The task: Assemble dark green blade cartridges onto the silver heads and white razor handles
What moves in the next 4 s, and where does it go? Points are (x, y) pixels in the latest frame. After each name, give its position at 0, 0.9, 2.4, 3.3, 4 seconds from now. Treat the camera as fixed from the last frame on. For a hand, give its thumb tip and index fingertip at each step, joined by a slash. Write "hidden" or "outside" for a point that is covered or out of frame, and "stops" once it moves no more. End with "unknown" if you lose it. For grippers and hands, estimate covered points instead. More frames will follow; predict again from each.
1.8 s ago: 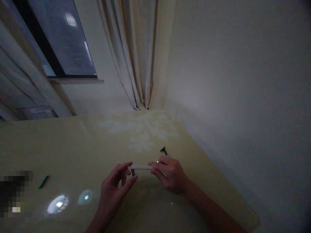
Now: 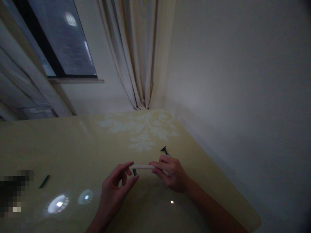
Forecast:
white toothbrush with dark bristles: (151, 168) (176, 143) (175, 157) (161, 159) (109, 173)
razor handle with silver head: (167, 154) (167, 154) (167, 154) (160, 157) (109, 172)
dark green blade cartridge: (135, 170) (148, 172) (161, 155) hidden hidden
dark green blade cartridge: (163, 148) (163, 148) (163, 148) (154, 153) (102, 160)
left hand: (135, 174)/(132, 163) (149, 176)/(147, 166) (160, 158)/(156, 152) (127, 176)/(114, 189) (102, 171)/(97, 182)
right hand: (152, 170)/(148, 164) (175, 142)/(174, 143) (172, 151)/(173, 152) (158, 158)/(159, 155) (103, 167)/(109, 163)

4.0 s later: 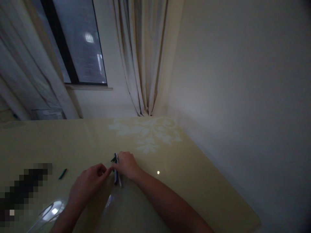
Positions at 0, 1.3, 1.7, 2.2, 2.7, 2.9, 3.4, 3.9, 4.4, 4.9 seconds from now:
razor handle with silver head: (116, 173) (157, 175) (155, 180) (152, 187) (152, 193) (151, 195) (151, 195) (151, 196) (153, 194) (155, 191)
dark green blade cartridge: (113, 159) (159, 158) (147, 170) (145, 176) (146, 178) (146, 180) (146, 180) (145, 181) (145, 182) (142, 178)
left hand: (113, 169)/(107, 179) (147, 175)/(141, 175) (143, 185)/(141, 167) (144, 189)/(144, 173) (140, 197)/(144, 178) (140, 197)/(145, 179) (139, 198)/(145, 180) (139, 199)/(144, 181) (140, 199)/(145, 180) (136, 192)/(144, 178)
right hand: (112, 167)/(117, 163) (155, 167)/(154, 174) (149, 178)/(147, 179) (151, 178)/(149, 189) (153, 184)/(151, 200) (152, 185)/(148, 202) (153, 184)/(152, 202) (152, 185)/(153, 201) (154, 183)/(153, 201) (155, 180)/(156, 196)

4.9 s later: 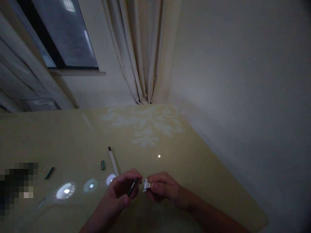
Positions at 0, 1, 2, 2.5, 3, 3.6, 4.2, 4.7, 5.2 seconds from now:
razor handle with silver head: (154, 188) (153, 179) (153, 183) (152, 184) (156, 176) (156, 171) (165, 156) (173, 147) (174, 146)
dark green blade cartridge: (133, 188) (146, 188) (145, 196) (146, 199) (143, 188) (146, 183) (155, 163) (165, 153) (165, 152)
left hand: (127, 201)/(140, 180) (145, 193)/(145, 176) (150, 200)/(147, 182) (151, 205)/(148, 184) (146, 192)/(143, 178) (146, 190)/(145, 173) (127, 171)/(123, 156) (103, 166)/(100, 157) (104, 165)/(103, 160)
right hand: (151, 186)/(153, 201) (145, 193)/(147, 190) (148, 194)/(143, 194) (149, 197)/(144, 199) (145, 188)/(147, 185) (146, 182)/(150, 181) (155, 162)/(159, 165) (165, 152)/(170, 155) (168, 149)/(172, 152)

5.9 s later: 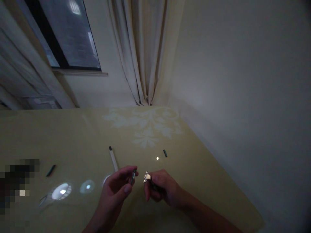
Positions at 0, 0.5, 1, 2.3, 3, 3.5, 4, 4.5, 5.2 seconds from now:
razor handle with silver head: (154, 182) (151, 187) (150, 187) (151, 189) (152, 190) (152, 190) (152, 191) (152, 192) (152, 194)
dark green blade cartridge: (133, 178) (140, 182) (140, 183) (143, 182) (144, 184) (145, 184) (144, 185) (143, 186) (143, 188)
left hand: (131, 185)/(132, 169) (136, 192)/(139, 173) (136, 194)/(140, 174) (138, 194)/(139, 176) (139, 199)/(142, 178) (141, 200)/(145, 179) (138, 209)/(143, 175) (142, 205)/(144, 177) (141, 210)/(144, 180)
right hand: (152, 174)/(147, 199) (149, 180)/(149, 201) (149, 182)/(149, 202) (150, 183)/(151, 206) (151, 185)/(154, 206) (149, 186)/(156, 202) (150, 186)/(155, 202) (152, 189)/(152, 204) (151, 191)/(155, 206)

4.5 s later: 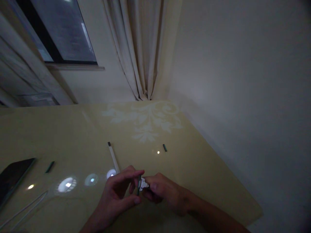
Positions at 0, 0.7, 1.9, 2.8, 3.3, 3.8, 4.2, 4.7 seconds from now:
white toothbrush with dark bristles: (114, 159) (114, 159) (114, 159) (114, 158) (120, 156) (129, 159) (152, 155) (187, 139)
razor handle with silver head: (151, 188) (151, 190) (152, 190) (169, 147) (177, 144) (175, 144) (175, 145) (175, 148)
dark green blade cartridge: (139, 185) (139, 188) (141, 189) (161, 140) (170, 136) (169, 137) stops
left hand: (141, 200)/(143, 173) (140, 205)/(143, 176) (142, 207)/(145, 178) (123, 159)/(115, 165) (120, 159)/(117, 169) (130, 164)/(130, 168) (151, 159)/(154, 164) (163, 151)/(159, 142)
right hand: (150, 184)/(152, 199) (149, 187)/(155, 200) (150, 188)/(155, 200) (164, 145)/(161, 145) (173, 142)/(171, 143) (171, 141)/(173, 144) (163, 144)/(157, 145) (188, 127)/(181, 136)

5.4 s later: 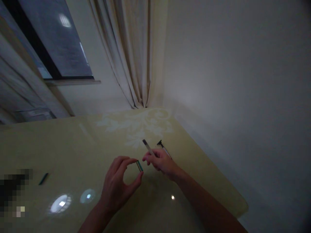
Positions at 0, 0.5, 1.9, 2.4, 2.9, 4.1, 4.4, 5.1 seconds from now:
white toothbrush with dark bristles: (154, 155) (147, 164) (145, 163) (145, 166) (142, 167) (142, 168) (143, 167) (145, 165)
dark green blade cartridge: (139, 166) (139, 176) (131, 171) (130, 171) (131, 171) (131, 172) (130, 171) (129, 170)
left hand: (139, 170)/(137, 161) (135, 180)/(136, 171) (133, 175)/(131, 163) (131, 175)/(130, 164) (133, 175)/(131, 165) (133, 176)/(132, 165) (132, 175)/(131, 165) (131, 174)/(130, 163)
right hand: (144, 156)/(145, 160) (136, 173)/(141, 174) (145, 167)/(139, 161) (145, 170)/(139, 163) stops

